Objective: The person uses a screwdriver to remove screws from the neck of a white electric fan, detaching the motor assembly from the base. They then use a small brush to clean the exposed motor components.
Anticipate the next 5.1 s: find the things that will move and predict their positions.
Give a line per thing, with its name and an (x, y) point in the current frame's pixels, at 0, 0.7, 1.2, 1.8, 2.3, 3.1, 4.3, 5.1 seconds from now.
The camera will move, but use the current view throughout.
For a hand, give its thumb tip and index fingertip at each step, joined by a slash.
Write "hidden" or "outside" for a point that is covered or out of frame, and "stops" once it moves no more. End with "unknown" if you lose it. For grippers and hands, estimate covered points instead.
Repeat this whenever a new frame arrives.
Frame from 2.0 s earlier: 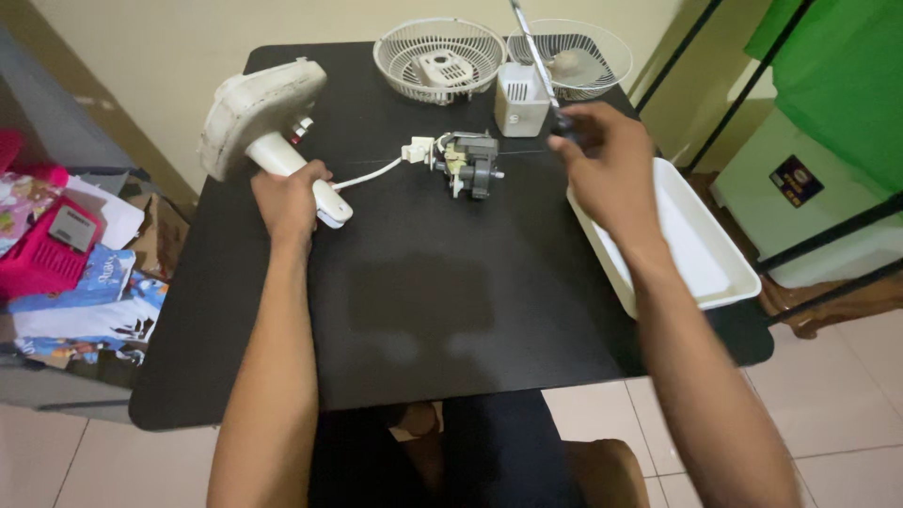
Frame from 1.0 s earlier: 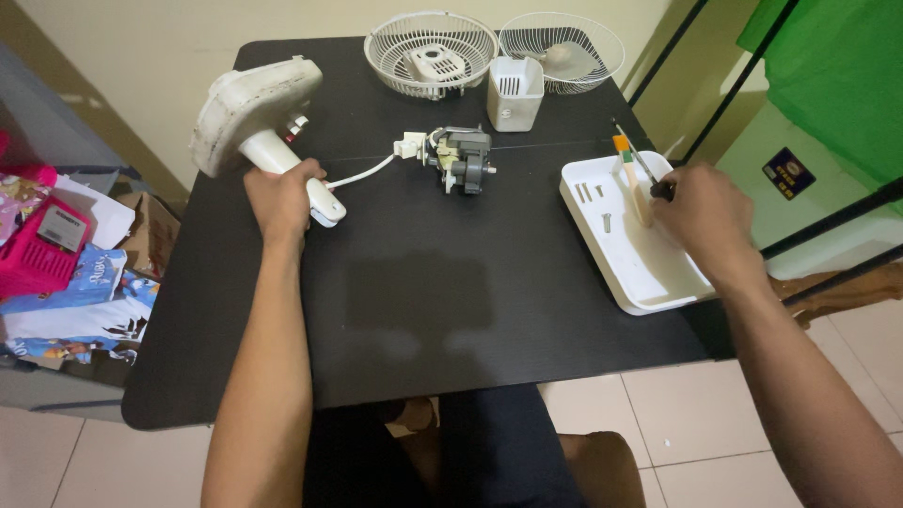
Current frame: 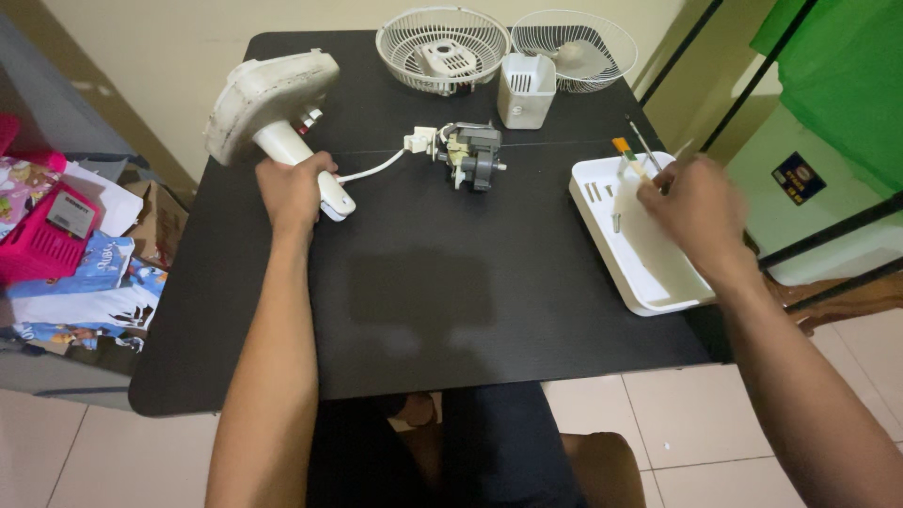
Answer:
small wooden brush with orange bristles: (638, 169) (599, 91) (528, 108) (519, 133) (520, 133) (516, 133) (519, 128) (521, 128)
right hand: (641, 191)/(659, 188) (609, 88)/(584, 76) (438, 143)/(483, 106) (445, 186)/(500, 126) (448, 178)/(505, 128) (442, 191)/(494, 131) stops

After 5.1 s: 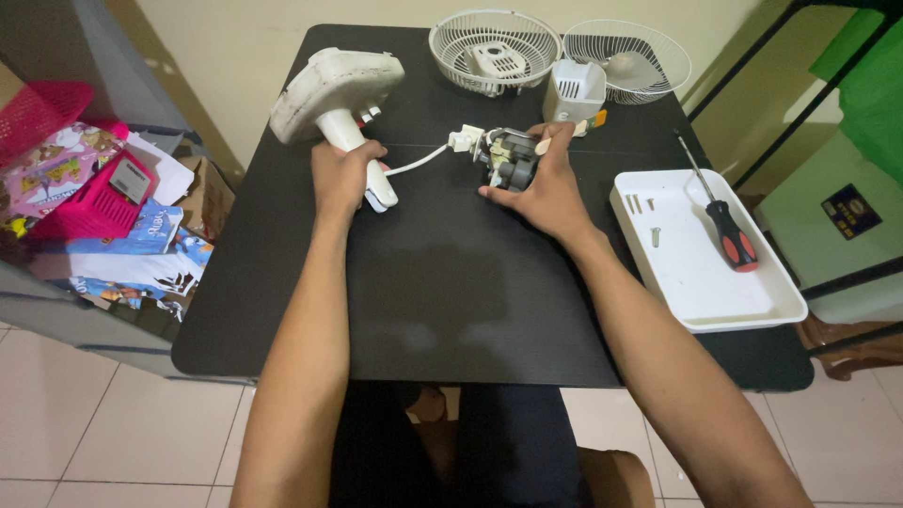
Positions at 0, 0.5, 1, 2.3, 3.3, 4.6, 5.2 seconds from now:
small wooden brush with orange bristles: (573, 131) (564, 140) (556, 139) (567, 138) (557, 134) (544, 136) (543, 138)
white fan base with neck: (334, 110) (337, 109) (351, 104) (344, 102) (320, 101) stops
grey metal fan motor: (511, 159) (511, 160) (509, 158) (512, 161) (506, 164) (489, 171) (489, 175)
left hand: (379, 151)/(376, 153) (379, 146)/(370, 143) (387, 149)/(367, 129) (367, 126)/(357, 127) (342, 129)/(280, 126) (432, 142)/(454, 149) (438, 149)/(459, 150)
right hand: (483, 191)/(545, 130) (481, 189)/(541, 131) (481, 185)/(538, 133) (479, 186)/(543, 132) (484, 199)/(532, 139) (476, 214)/(508, 137) (471, 215)/(504, 143)

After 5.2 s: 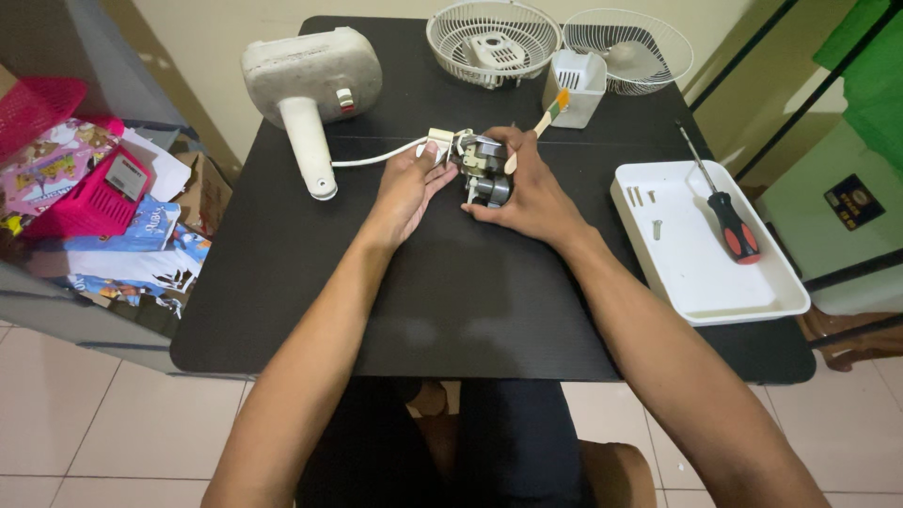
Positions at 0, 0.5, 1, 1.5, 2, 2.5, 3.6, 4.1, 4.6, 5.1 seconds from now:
small wooden brush with orange bristles: (538, 131) (541, 131) (535, 131) (533, 132) (531, 135) (554, 127) (545, 132) (544, 130) (533, 131) (517, 139)
grey metal fan motor: (484, 169) (486, 169) (482, 169) (484, 168) (483, 170) (493, 162) (490, 162) (488, 162) (480, 167) (456, 167)
left hand: (433, 143)/(453, 144) (434, 142)/(455, 141) (433, 142)/(455, 142) (442, 145)/(454, 144) (445, 144)/(456, 144) (471, 166)/(469, 148) (444, 156)/(452, 162) (441, 152)/(429, 190) (446, 146)/(425, 165) (479, 221)/(454, 124)
right hand: (466, 210)/(498, 137) (465, 211)/(502, 135) (463, 210)/(501, 140) (463, 205)/(503, 143) (462, 206)/(505, 144) (476, 175)/(528, 130) (484, 194)/(521, 133) (485, 197)/(512, 130) (481, 199)/(501, 148) (475, 206)/(484, 171)

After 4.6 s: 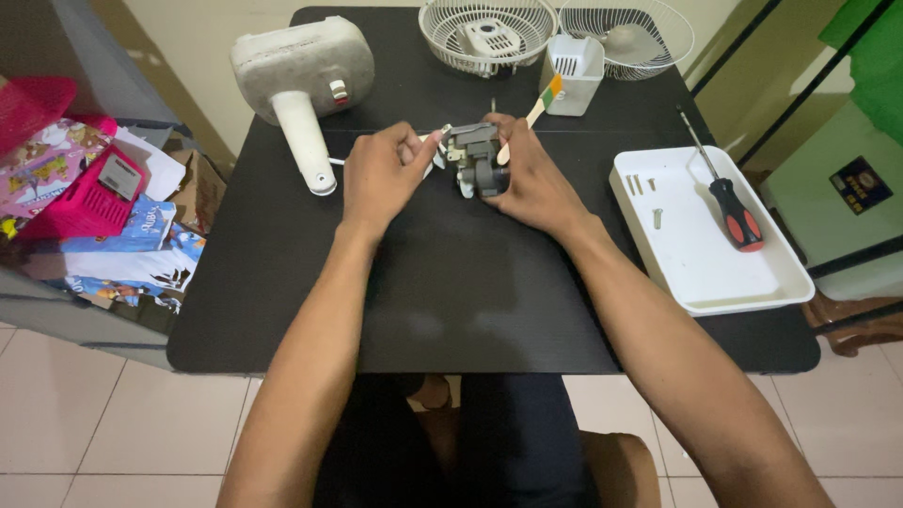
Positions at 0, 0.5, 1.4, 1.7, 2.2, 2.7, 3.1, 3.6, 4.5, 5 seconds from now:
small wooden brush with orange bristles: (531, 119) (514, 127) (563, 108) (562, 111) (537, 125) (543, 106) (523, 114) (520, 128) (517, 133) (512, 140)
grey metal fan motor: (477, 157) (452, 157) (452, 149) (451, 145) (443, 143) stops
left hand: (441, 135)/(420, 155) (476, 212)/(449, 112) (474, 199)/(441, 115) (466, 193)/(438, 110) (459, 194)/(425, 108) (460, 197)/(433, 100) stops
right hand: (479, 190)/(498, 137) (472, 197)/(480, 161) (499, 153)/(521, 108) (552, 101)/(538, 95) (565, 103)/(538, 67) (560, 93)/(538, 102) (538, 99)/(521, 111) (531, 106)/(520, 121) (524, 112)/(516, 125) (516, 117)/(512, 135)

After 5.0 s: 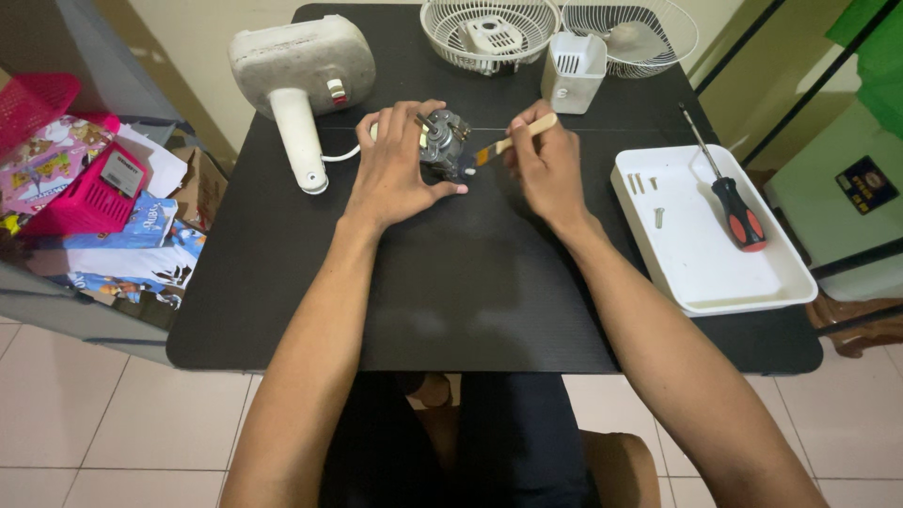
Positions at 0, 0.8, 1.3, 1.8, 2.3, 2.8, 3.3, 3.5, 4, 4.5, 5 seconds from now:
small wooden brush with orange bristles: (514, 140) (520, 116) (518, 131) (510, 151) (514, 135) (512, 144) (510, 150) (518, 147) (511, 152) (502, 161) (510, 157)
left hand: (464, 198)/(439, 106) (464, 199)/(438, 107) (464, 198)/(439, 107) (464, 197)/(438, 106) (463, 198)/(438, 106) (463, 197)/(438, 105) (463, 198)/(440, 106) (462, 198)/(439, 105) (463, 197)/(440, 105) (464, 198)/(439, 104) (461, 188)/(449, 122)
right hand: (518, 117)/(514, 135) (540, 102)/(517, 115) (533, 109)/(517, 132) (514, 124)/(508, 150) (527, 124)/(514, 137) (514, 133)/(507, 146) (515, 135)/(507, 152) (519, 132)/(513, 149) (513, 138)/(508, 157) (502, 147)/(498, 164) (508, 141)/(505, 158)

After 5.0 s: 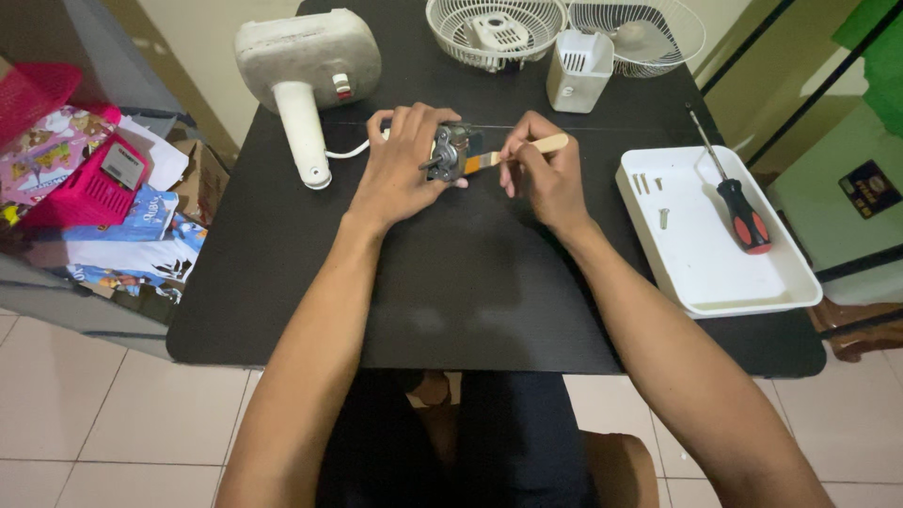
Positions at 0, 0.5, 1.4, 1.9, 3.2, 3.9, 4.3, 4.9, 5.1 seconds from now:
small wooden brush with orange bristles: (515, 152) (511, 148) (515, 141) (513, 149) (517, 141) (526, 129) (520, 128) (521, 132) (515, 139)
right hand: (513, 137)/(510, 154) (512, 132)/(507, 150) (518, 128)/(508, 145) (514, 135)/(508, 152) (520, 124)/(512, 140) (531, 113)/(522, 126) (525, 115)/(516, 127) (524, 121)/(514, 131) (519, 126)/(508, 140)

